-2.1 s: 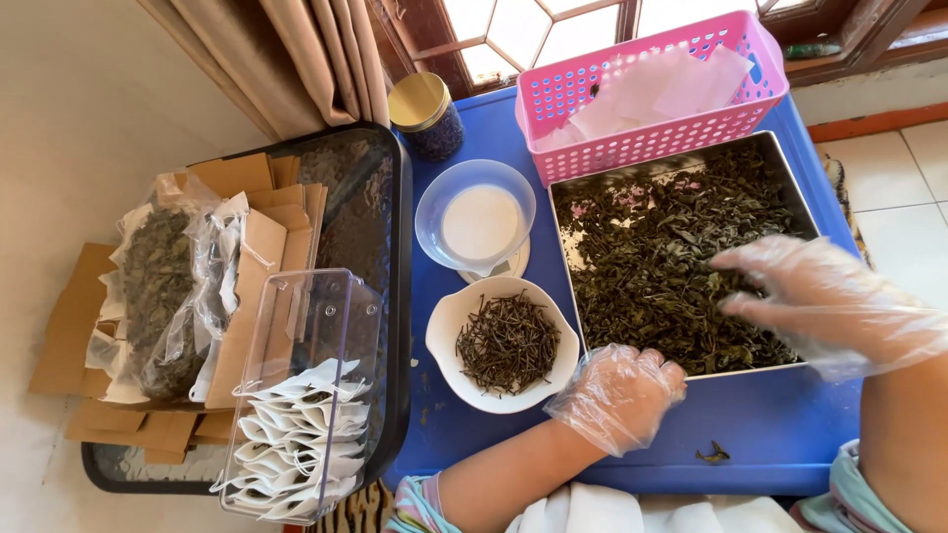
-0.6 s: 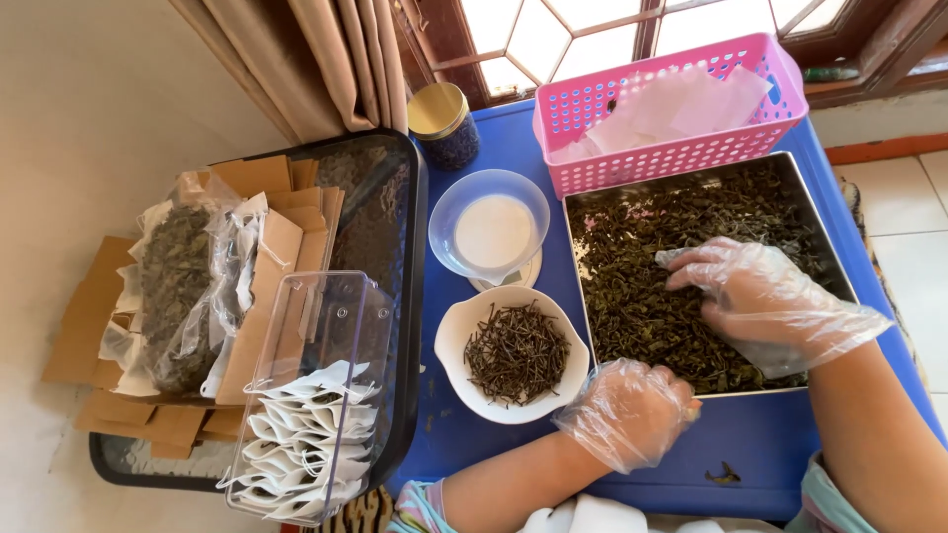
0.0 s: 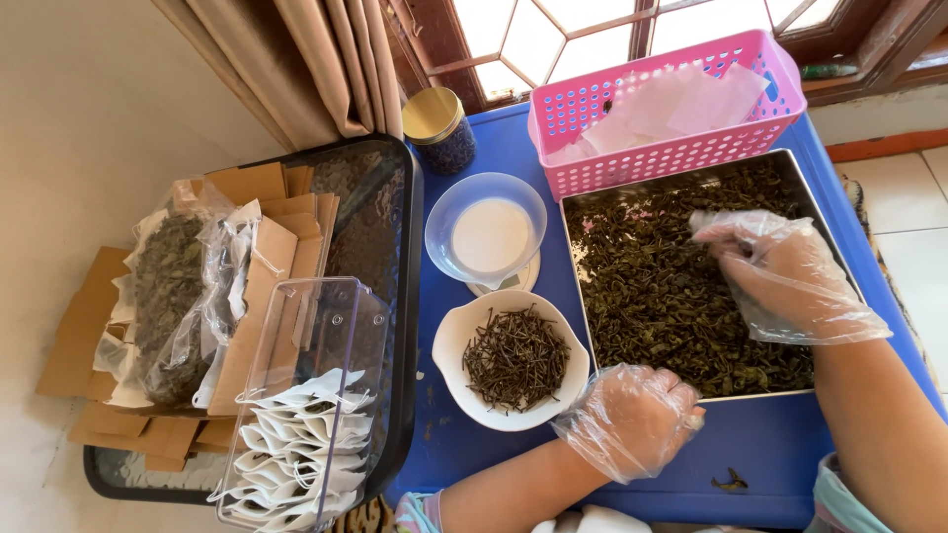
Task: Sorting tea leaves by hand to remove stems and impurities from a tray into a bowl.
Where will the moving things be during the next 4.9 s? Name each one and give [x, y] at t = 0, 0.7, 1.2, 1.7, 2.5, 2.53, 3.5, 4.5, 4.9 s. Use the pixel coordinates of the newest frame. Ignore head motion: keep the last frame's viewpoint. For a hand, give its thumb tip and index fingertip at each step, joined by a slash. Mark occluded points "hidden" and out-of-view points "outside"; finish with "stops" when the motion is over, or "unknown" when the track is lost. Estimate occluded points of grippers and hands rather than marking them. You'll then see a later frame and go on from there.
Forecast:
left hand: [699, 409]/[676, 410] [688, 414]/[694, 396] [590, 348]/[592, 306] [592, 349]/[602, 345] [532, 353]/[541, 351] [535, 353]/[545, 349] [618, 371]/[607, 380] [623, 378]/[604, 382] [610, 354]/[612, 325]
right hand: [721, 250]/[697, 241] [699, 268]/[682, 259] [644, 302]/[623, 304] [604, 353]/[598, 345] [617, 436]/[621, 417] [615, 437]/[620, 418] [647, 301]/[634, 294] [641, 314]/[644, 312] [631, 313]/[631, 309]

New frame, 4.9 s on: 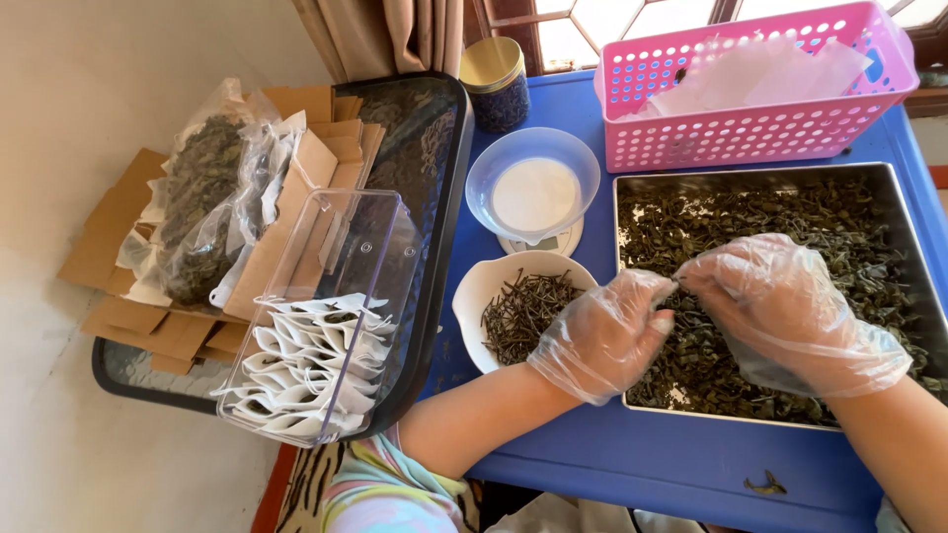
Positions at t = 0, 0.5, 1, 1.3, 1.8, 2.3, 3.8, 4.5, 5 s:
dried tea leaf with stem: hidden hidden hidden [651, 295] [650, 320] [645, 319] hidden hidden hidden
left hand: [663, 316]/[669, 286] [620, 298]/[610, 302] [582, 301]/[596, 288] [633, 325]/[636, 290] [633, 323]/[637, 314] [609, 336]/[613, 323] [576, 284]/[591, 268] [574, 290]/[593, 274] [603, 318]/[620, 303]
right hand: [689, 281]/[689, 276] [684, 306]/[666, 276] [674, 297]/[669, 283] [685, 303]/[662, 291] [665, 321]/[650, 305] [661, 327]/[654, 311] [679, 316]/[667, 306] [650, 339]/[640, 316] [701, 299]/[681, 298]

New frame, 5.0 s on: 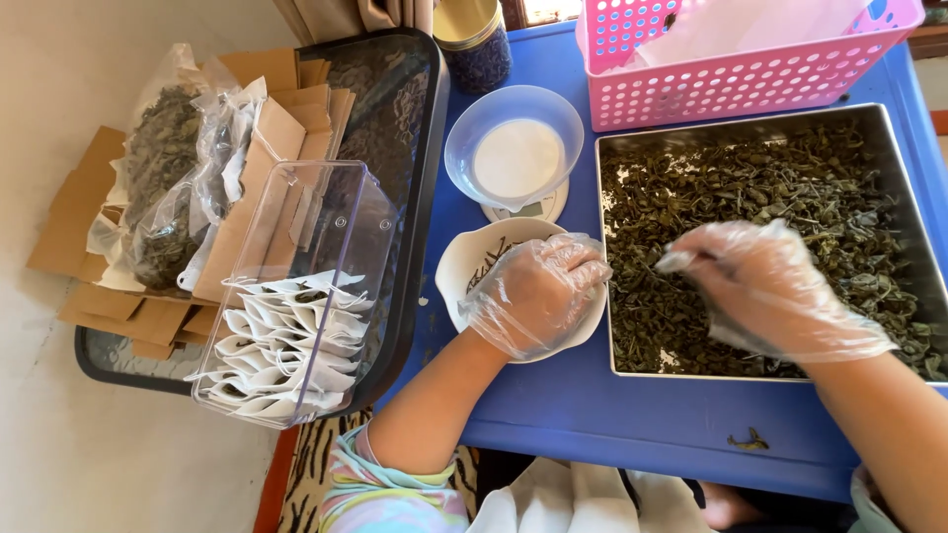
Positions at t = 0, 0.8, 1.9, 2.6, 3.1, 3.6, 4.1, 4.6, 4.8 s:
dried tea leaf with stem: hidden [621, 290] [651, 278] [640, 290] [637, 277] hidden hidden hidden hidden
left hand: [588, 284]/[605, 268] [609, 306]/[618, 305] [621, 317]/[642, 275] [622, 318]/[643, 295] [611, 306]/[631, 269] [536, 256]/[532, 261] [605, 325]/[618, 322] [606, 321]/[611, 325] [606, 320]/[610, 325]
right hand: [688, 260]/[667, 260] [657, 310]/[629, 283] [672, 273]/[660, 272] [665, 293]/[653, 277] [676, 282]/[666, 274] [678, 266]/[662, 252] [720, 250]/[693, 240] [721, 256]/[712, 245] [739, 226]/[735, 219]

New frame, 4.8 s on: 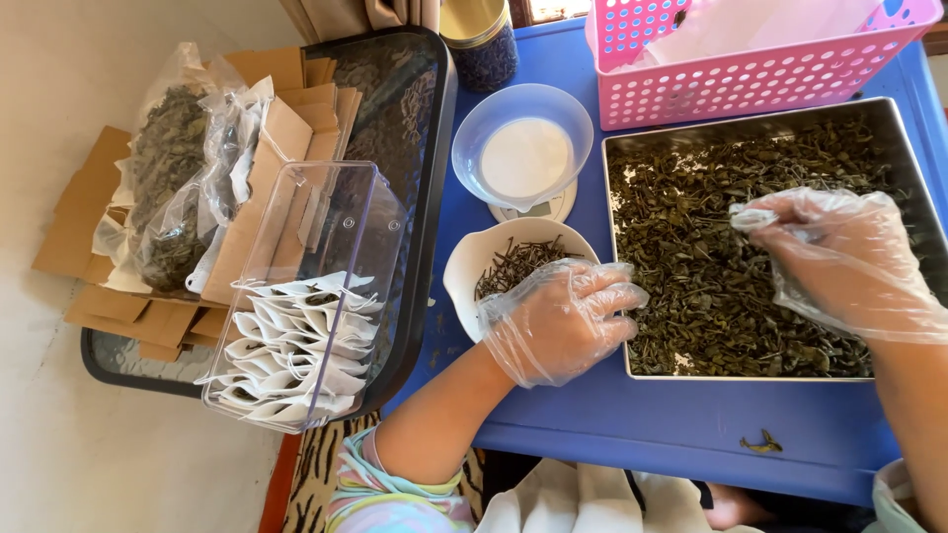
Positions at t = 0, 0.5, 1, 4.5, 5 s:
left hand: [619, 319]/[622, 324] [617, 316]/[622, 325] [619, 318]/[624, 324] [585, 276]/[570, 289] [585, 283]/[575, 291]
right hand: [753, 224]/[748, 216] [713, 265]/[717, 239] [744, 231]/[755, 239] [712, 194]/[709, 197] [718, 197]/[726, 208]

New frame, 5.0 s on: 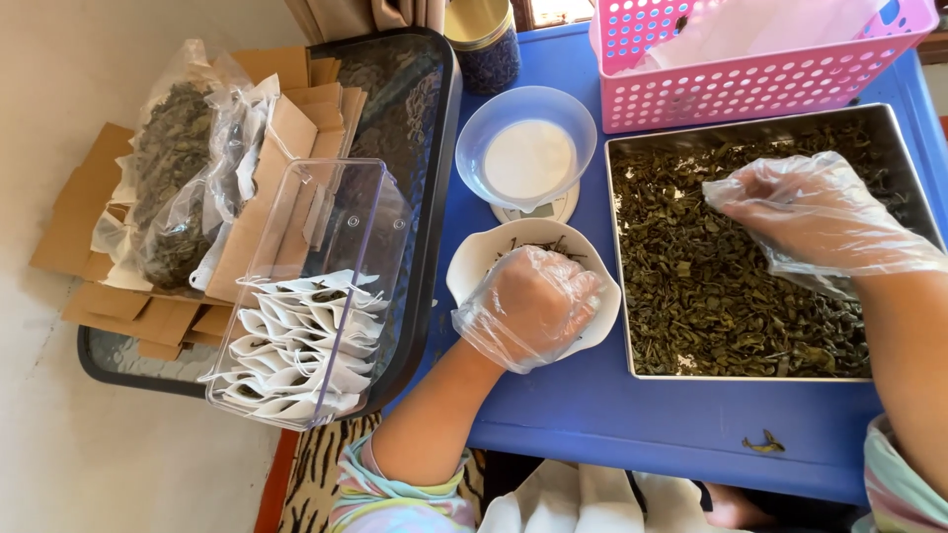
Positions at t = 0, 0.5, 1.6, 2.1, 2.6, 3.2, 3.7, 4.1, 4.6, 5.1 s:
left hand: [586, 285]/[576, 293] [528, 274]/[557, 262] [593, 288]/[579, 292] [565, 281]/[570, 274] [590, 291]/[582, 286] [625, 292]/[634, 257] [573, 277]/[551, 292] [566, 278]/[571, 272] [580, 273]/[580, 260] [585, 275]/[583, 272]
right hand: [717, 200]/[725, 211] [705, 249]/[701, 241] [710, 233]/[687, 231] [691, 260]/[657, 247] [685, 259]/[663, 245] [675, 280]/[674, 277] [706, 224]/[692, 232] [684, 275]/[668, 253] [706, 234]/[697, 230] [691, 271]/[690, 244]

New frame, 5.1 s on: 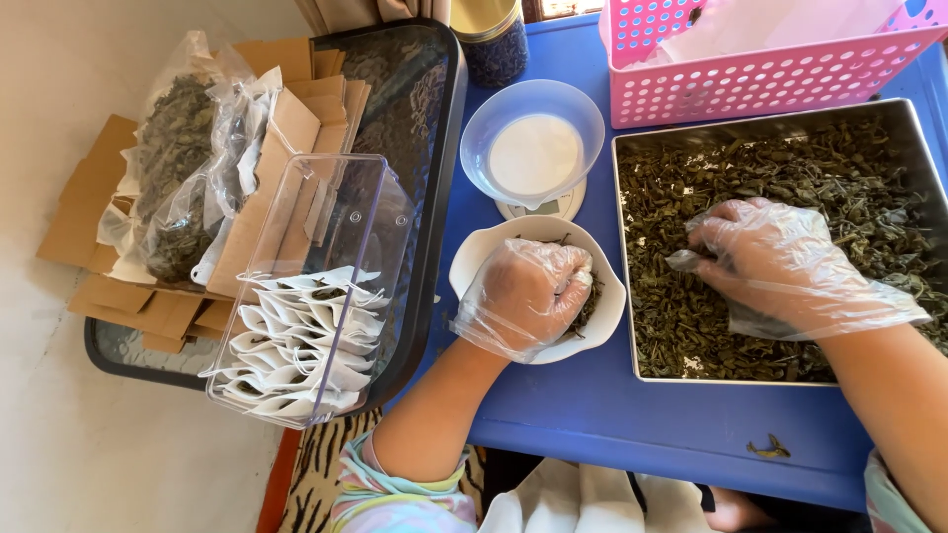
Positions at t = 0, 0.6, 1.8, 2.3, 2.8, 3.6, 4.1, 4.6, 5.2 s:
dried tea leaf with stem: hidden hidden hidden hidden hidden [706, 237] [632, 310] [593, 286] hidden
left hand: [585, 273]/[583, 269] [613, 282]/[616, 256] [546, 262]/[562, 248] [570, 272]/[579, 247] [561, 271]/[569, 257] [595, 275]/[603, 256] [637, 304]/[618, 314] [601, 293]/[617, 259] [563, 284]/[562, 266]
right hand: [696, 269]/[696, 242] [709, 240]/[704, 234] [823, 185]/[835, 190] [784, 181]/[779, 169] [756, 221]/[744, 196] [725, 241]/[701, 252] [657, 312]/[643, 308] [659, 294]/[650, 289] [813, 195]/[801, 177]

